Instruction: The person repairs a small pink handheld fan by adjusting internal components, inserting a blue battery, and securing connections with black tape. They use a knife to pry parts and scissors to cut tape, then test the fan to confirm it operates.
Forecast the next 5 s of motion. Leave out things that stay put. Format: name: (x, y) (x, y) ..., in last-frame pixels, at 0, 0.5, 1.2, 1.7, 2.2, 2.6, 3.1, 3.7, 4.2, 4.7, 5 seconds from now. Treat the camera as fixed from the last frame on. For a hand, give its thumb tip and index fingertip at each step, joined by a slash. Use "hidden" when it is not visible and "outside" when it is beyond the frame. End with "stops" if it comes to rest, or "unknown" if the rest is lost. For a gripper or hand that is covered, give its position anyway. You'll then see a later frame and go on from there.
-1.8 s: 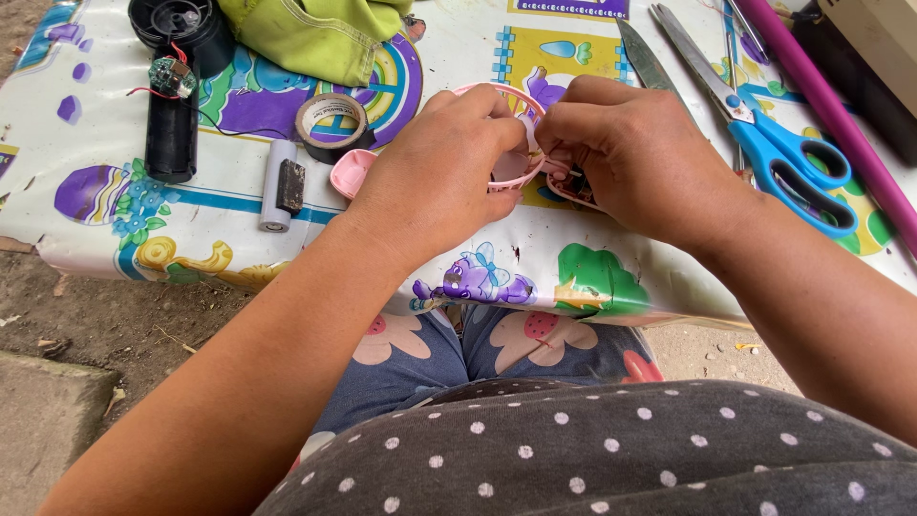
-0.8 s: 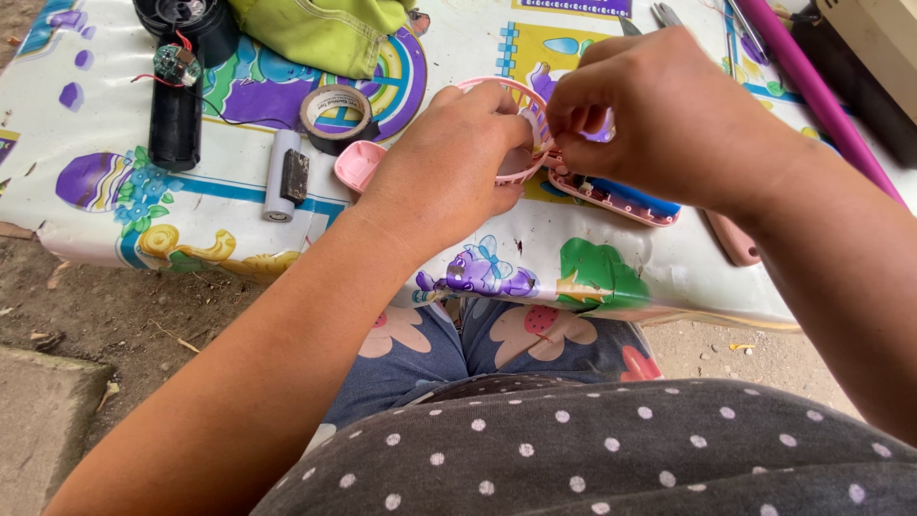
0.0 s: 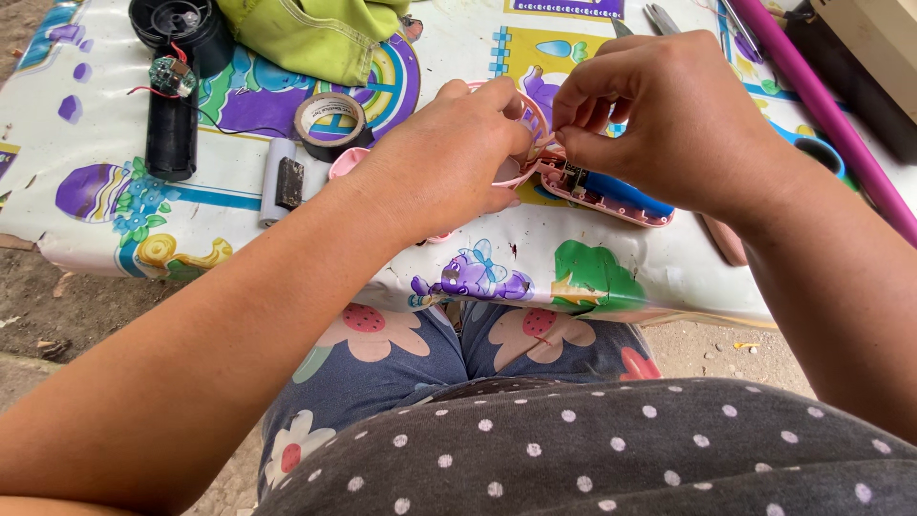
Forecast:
right hand: (565, 146)/(565, 120) (552, 171)/(542, 144) (549, 141)/(534, 133) (553, 148)/(539, 140) (550, 149)/(535, 139) (549, 156)/(527, 135) (548, 159)/(530, 144) (553, 155)/(530, 141) (555, 155)/(544, 142) (555, 159)/(541, 144) (553, 160)/(537, 147)

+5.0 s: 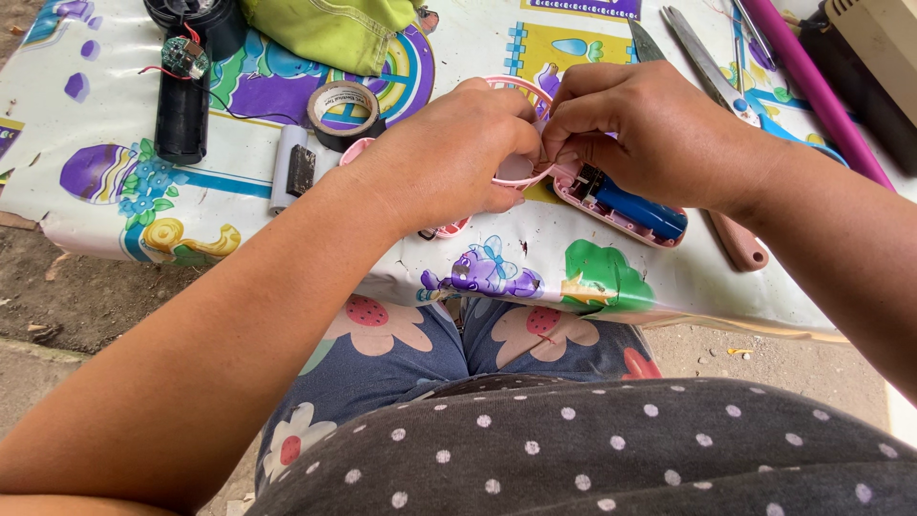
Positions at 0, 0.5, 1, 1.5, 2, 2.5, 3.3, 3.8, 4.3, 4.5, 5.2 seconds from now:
pink handheld fan: (550, 169) (546, 174) (552, 165) (553, 166) (557, 165) (562, 165) (562, 165) (563, 168) (567, 170) (565, 168) (552, 188)
left hand: (512, 201)/(531, 162) (509, 211)/(534, 170) (513, 203)/(535, 162) (525, 198)/(547, 154) (524, 214)/(545, 161) (519, 202)/(534, 174) (512, 202)/(539, 149) (520, 197)/(539, 168) (538, 209)/(532, 184) (529, 204)/(524, 179) (257, 150)/(204, 78)
right hand: (564, 159)/(548, 145) (567, 162)/(547, 148) (567, 169)/(561, 142) (563, 182)/(564, 148) (560, 195)/(562, 139) (558, 196)/(563, 143) (557, 194)/(564, 144) (560, 197)/(561, 144) (564, 198)/(565, 145) (562, 198)/(570, 140) (652, 149)/(677, 144)

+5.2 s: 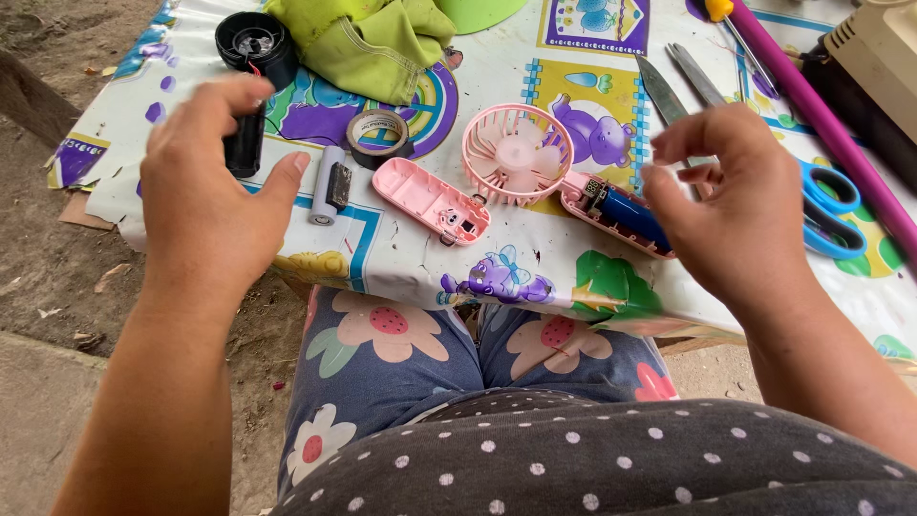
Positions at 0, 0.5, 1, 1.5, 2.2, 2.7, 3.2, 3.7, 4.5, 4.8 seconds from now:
roll of black tape: (378, 138) (370, 129) (496, 221) (508, 292) (490, 342) (493, 348) (446, 283) (411, 251) (423, 151) (436, 159)
blue-handled scissors: (811, 201) (811, 201) (811, 201) (811, 201) (811, 201) (811, 201) (760, 146) (834, 112) (738, 161) (701, 169)
left hand: (299, 164)/(261, 105) (356, 150)/(362, 143) (505, 261)/(496, 244) (520, 347)/(495, 307) (537, 341)/(533, 269) (538, 312)/(541, 268) (456, 228)/(462, 165) (415, 203)/(414, 145) (432, 102)/(443, 48) (450, 113)/(466, 56)
right hand: (644, 160)/(666, 155) (663, 161)/(708, 106) (530, 239)/(520, 203) (546, 262)/(546, 247) (562, 239)/(569, 237) (736, 173)/(756, 127) (798, 187)/(824, 137) (874, 182)/(849, 163) (815, 230)/(753, 183) (794, 242)/(725, 186)

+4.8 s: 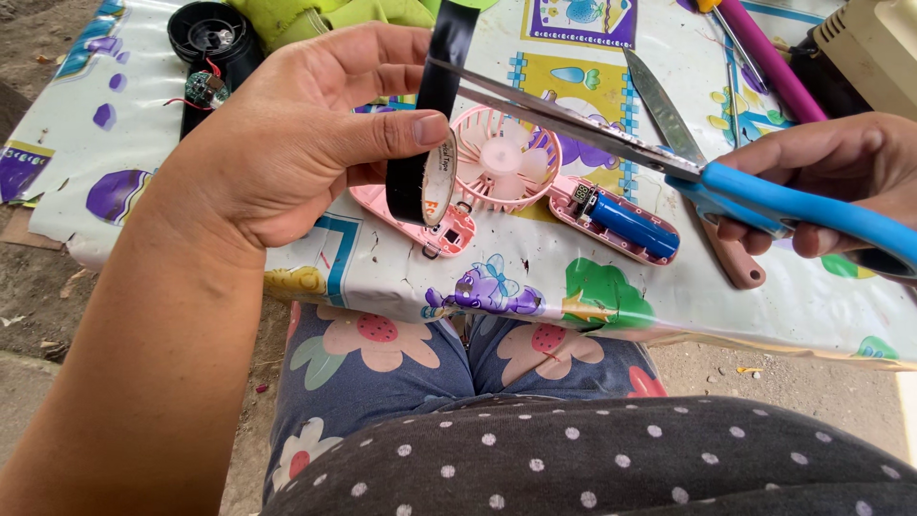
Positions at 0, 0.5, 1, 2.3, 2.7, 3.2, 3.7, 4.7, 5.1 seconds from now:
roll of black tape: (421, 179) (427, 204) (434, 212) (396, 179) stops
blue-handled scissors: (698, 175) (686, 188) (684, 187) (748, 127) (561, 154) (562, 174) (563, 206) (591, 224) (588, 223)
small strip of black tape: hidden hidden hidden outside outside outside (478, 45) (481, 82) (483, 84)
left hand: (435, 131)/(453, 63) (444, 145)/(466, 69) (457, 158)/(482, 69) outside outside outside (456, 69)/(430, 28) (478, 104)/(477, 93) (481, 104)/(468, 102)
right hand: (791, 252)/(721, 191) (776, 258)/(719, 191) (778, 260)/(718, 193) (808, 216)/(675, 151) (520, 275)/(570, 151) (522, 287)/(593, 155) (537, 307)/(562, 210) (631, 293)/(589, 256) (616, 298)/(586, 257)

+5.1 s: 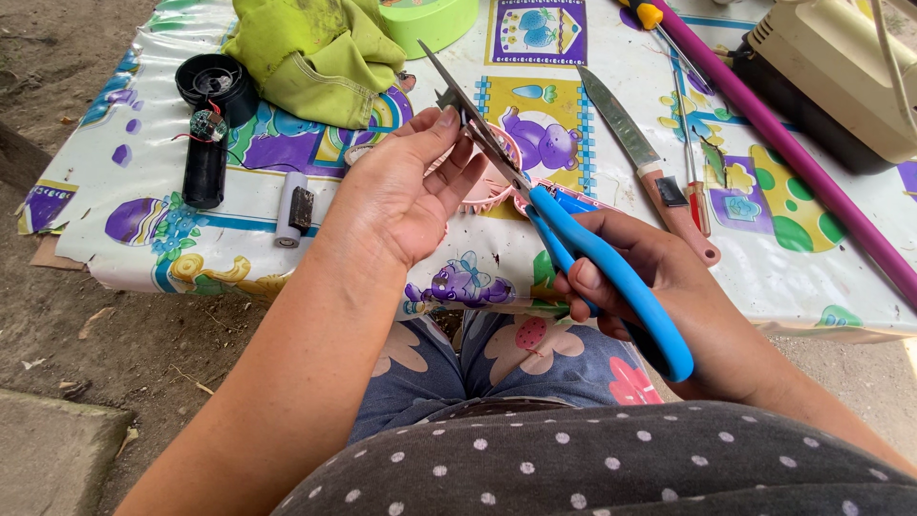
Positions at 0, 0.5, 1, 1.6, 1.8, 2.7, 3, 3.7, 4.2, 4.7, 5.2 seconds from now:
blue-handled scissors: (533, 195) (534, 199) (536, 199) (543, 196) (541, 198) (569, 169) (616, 141) (614, 148) (716, 86) (693, 140) (685, 134)
small strip of black tape: hidden hidden hidden hidden hidden (463, 121) (472, 108) (496, 75) (519, 87) (483, 55) (524, 179)
small strip of black tape: (453, 100) (460, 102) (459, 104) (459, 114) (462, 123) (460, 128) (436, 96) (534, 74) (480, 89) (401, 75) hidden
left hand: (451, 116)/(442, 117) (456, 122)/(447, 117) (456, 122)/(452, 117) (437, 105)/(451, 118) (443, 107)/(457, 118) (443, 104)/(454, 111) (418, 81)/(343, 71) (490, 85)/(485, 59) (509, 114)/(475, 65) (479, 99)/(405, 38) (528, 181)/(364, 48)
right hand: (575, 267)/(554, 240) (567, 284)/(554, 247) (569, 282)/(557, 255) (594, 259)/(572, 252) (597, 256)/(568, 248) (656, 210)/(574, 238) (753, 153)/(583, 208) (706, 186)/(628, 201) (834, 153)/(675, 167) (733, 180)/(759, 128) (619, 151)/(580, 177)

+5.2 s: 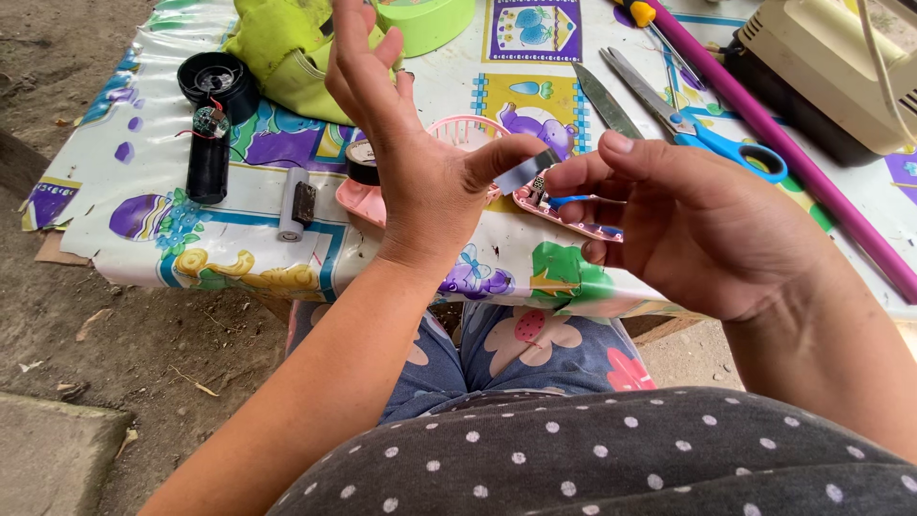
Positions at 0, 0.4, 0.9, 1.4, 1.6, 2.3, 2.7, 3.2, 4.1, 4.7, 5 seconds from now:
pink handheld fan: (523, 193) (523, 193) (523, 193) (523, 193) (523, 193) (523, 193) (523, 193) (515, 182) (518, 145) (517, 164) (520, 169)
small strip of black tape: (524, 172) (547, 207) (691, 217) (669, 239) (666, 245) (664, 244) (661, 244) hidden hidden hidden hidden
small strip of black tape: hidden hidden hidden (441, 55) (472, 83) (508, 116) (591, 26) (545, 78) (622, 56) hidden hidden
left hand: (527, 176)/(365, 43) (562, 187)/(379, 19) (515, 115)/(361, 18) (470, 116)/(397, 35) (474, 122)/(408, 41) (500, 161)/(433, 59) (426, 170)/(414, 118) (469, 215)/(485, 215) (508, 139)/(509, 120) (508, 153)/(516, 136) (516, 159)/(508, 131)
right hand: (617, 145)/(578, 172) (598, 171)/(588, 184) (727, 193)/(718, 201) (678, 221)/(700, 220) (671, 228)/(714, 206) (545, 116)/(529, 117) (610, 50)/(609, 10) (516, 156)/(550, 78) (545, 127)/(617, 61) (552, 139)/outside (560, 133)/outside

